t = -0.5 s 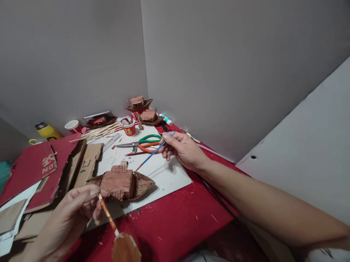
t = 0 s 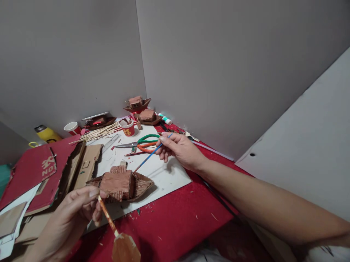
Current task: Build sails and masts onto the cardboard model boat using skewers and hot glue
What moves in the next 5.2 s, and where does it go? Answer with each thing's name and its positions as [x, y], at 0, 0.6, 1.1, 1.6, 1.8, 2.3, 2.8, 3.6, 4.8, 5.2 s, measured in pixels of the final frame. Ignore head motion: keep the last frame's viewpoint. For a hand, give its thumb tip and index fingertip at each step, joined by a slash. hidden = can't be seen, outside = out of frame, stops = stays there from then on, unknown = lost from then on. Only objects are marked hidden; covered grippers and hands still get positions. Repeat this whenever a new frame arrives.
blue paintbrush: [153, 153] [156, 156] [139, 111] [121, 128] [121, 128] hidden hidden hidden hidden hidden
brown cardboard paddle on a skewer: [120, 238] [120, 237] [119, 237] [121, 224] [129, 227] [159, 231] [171, 224] [155, 185] [148, 171] [149, 158]
left hand: [101, 191]/[106, 199] [101, 191]/[106, 200] [97, 192]/[102, 202] [92, 191]/[97, 198] [97, 196]/[99, 203] [118, 193]/[122, 190] [128, 181]/[133, 180] [132, 164]/[129, 171] [132, 165]/[127, 173] [124, 159]/[123, 167]
right hand: [159, 136]/[159, 145] [159, 141]/[160, 151] [138, 104]/[140, 110] [125, 140]/[133, 144] [112, 191]/[125, 191] [131, 208]/[140, 207] [163, 206]/[159, 211] [162, 189]/[164, 188] [154, 173]/[154, 173] [157, 201]/[145, 191]

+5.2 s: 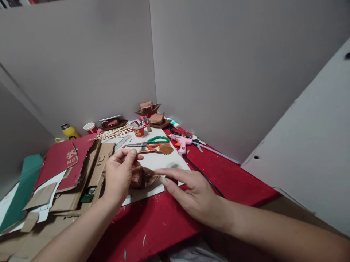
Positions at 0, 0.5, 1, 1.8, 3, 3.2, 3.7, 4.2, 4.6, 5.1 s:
brown cardboard paddle on a skewer: [158, 150] [165, 150] [160, 152] [164, 153] [172, 158] [157, 150] [162, 153] [162, 155] [162, 163] [160, 164]
left hand: [138, 149]/[137, 156] [141, 156]/[140, 162] [141, 159]/[140, 164] [140, 159]/[139, 163] [145, 160]/[141, 166] [134, 155]/[131, 162] [138, 145]/[134, 153] [145, 144]/[140, 152] [146, 146]/[142, 156] [147, 147]/[144, 158]
right hand: [164, 182]/[154, 174] [157, 181]/[161, 151] [154, 183]/[156, 151] [154, 188]/[141, 166] [151, 175]/[142, 166] [154, 194]/[142, 188] [195, 153]/[180, 153] [157, 141]/[153, 143] [147, 152]/[147, 155] [149, 157]/[151, 161]

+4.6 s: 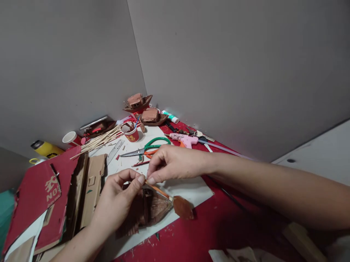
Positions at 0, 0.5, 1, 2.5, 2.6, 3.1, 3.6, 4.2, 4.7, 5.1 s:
brown cardboard paddle on a skewer: [173, 200] [171, 199] [170, 209] [172, 217] [174, 216] [156, 176] [150, 183] [147, 182] [151, 181] [157, 180]
left hand: [146, 176]/[143, 188] [147, 177]/[146, 189] [141, 198]/[146, 199] [144, 198]/[147, 198] [144, 198]/[147, 198] [139, 209]/[144, 201] [146, 204]/[150, 203] [145, 202]/[149, 198] [145, 204]/[149, 196] [144, 206]/[149, 196]
right hand: [149, 185]/[149, 186] [152, 186]/[156, 192] [148, 193]/[150, 188] [152, 198]/[146, 191] [153, 196]/[146, 189] [170, 185]/[169, 195] [162, 205]/[160, 210] [156, 205]/[156, 209] [157, 210]/[153, 208] [159, 203]/[160, 204]

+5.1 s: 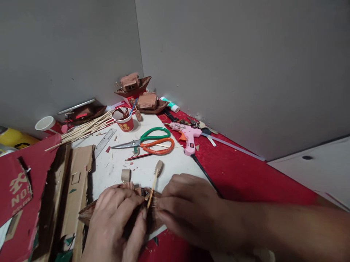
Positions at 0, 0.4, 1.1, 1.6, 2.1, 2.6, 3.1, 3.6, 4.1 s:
brown cardboard paddle on a skewer: [156, 178] [156, 177] [149, 175] [149, 174] [145, 197] [142, 191] [147, 180] stops
pink hot glue gun: [188, 134] [188, 134] [188, 134] [188, 134] [188, 134] [188, 134] [188, 134] [184, 134] [194, 120]
left hand: [140, 212]/[147, 201] [143, 216]/[146, 204] [143, 216]/[146, 208] [147, 207]/[146, 206] [139, 216]/[141, 211] [137, 203]/[137, 204] [137, 202]/[136, 204] [138, 204]/[138, 200] [138, 201]/[142, 198]
right hand: [161, 211]/[161, 210] [163, 190]/[159, 189] [159, 185]/[158, 189] [153, 189]/[157, 190] [153, 185]/[156, 191] [148, 181]/[148, 187] [187, 119]/[193, 125] [181, 143]/[182, 123] [193, 135]/[197, 110]

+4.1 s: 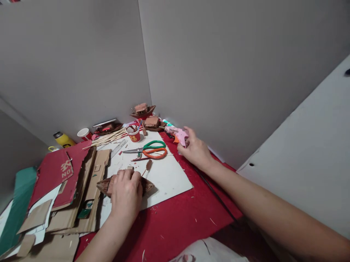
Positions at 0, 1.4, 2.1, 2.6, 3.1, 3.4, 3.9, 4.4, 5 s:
brown cardboard paddle on a skewer: [147, 170] [139, 160] [143, 161] [145, 163] [145, 163] [145, 164] [146, 163] [144, 166] [142, 171]
pink hot glue gun: [180, 135] [167, 170] [165, 170] [164, 171] [164, 170] [164, 170] [165, 170] [179, 159] [180, 152]
left hand: [137, 180]/[140, 180] [123, 177]/[123, 175] [128, 179]/[126, 176] [132, 178]/[129, 176] [130, 180]/[128, 176] [130, 180]/[128, 176] [131, 180]/[129, 175] [135, 186]/[138, 182] [139, 188]/[143, 188]
right hand: [178, 145]/[183, 129] [167, 183]/[162, 183] [161, 182]/[146, 174] [161, 181]/[149, 177] [161, 182]/[149, 176] [161, 182]/[147, 175] [161, 182]/[150, 177] [178, 163]/[179, 168] [191, 163]/[190, 156]

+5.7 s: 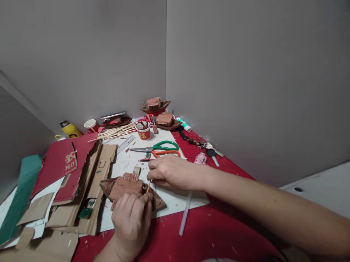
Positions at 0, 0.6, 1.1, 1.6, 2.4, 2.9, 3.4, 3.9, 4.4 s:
brown cardboard paddle on a skewer: [149, 185] [151, 183] [147, 192] [148, 186] [148, 183] [149, 180] [148, 180] [147, 179] [146, 178]
left hand: [147, 198]/[150, 199] [136, 199]/[137, 191] [143, 196]/[144, 188] [146, 192]/[145, 185] [144, 188]/[145, 186] stops
right hand: [153, 180]/[157, 184] [152, 171]/[155, 175] [146, 181]/[150, 183] [147, 174]/[150, 179] [150, 173]/[150, 178] [156, 177]/[155, 182] [151, 176]/[152, 179] stops

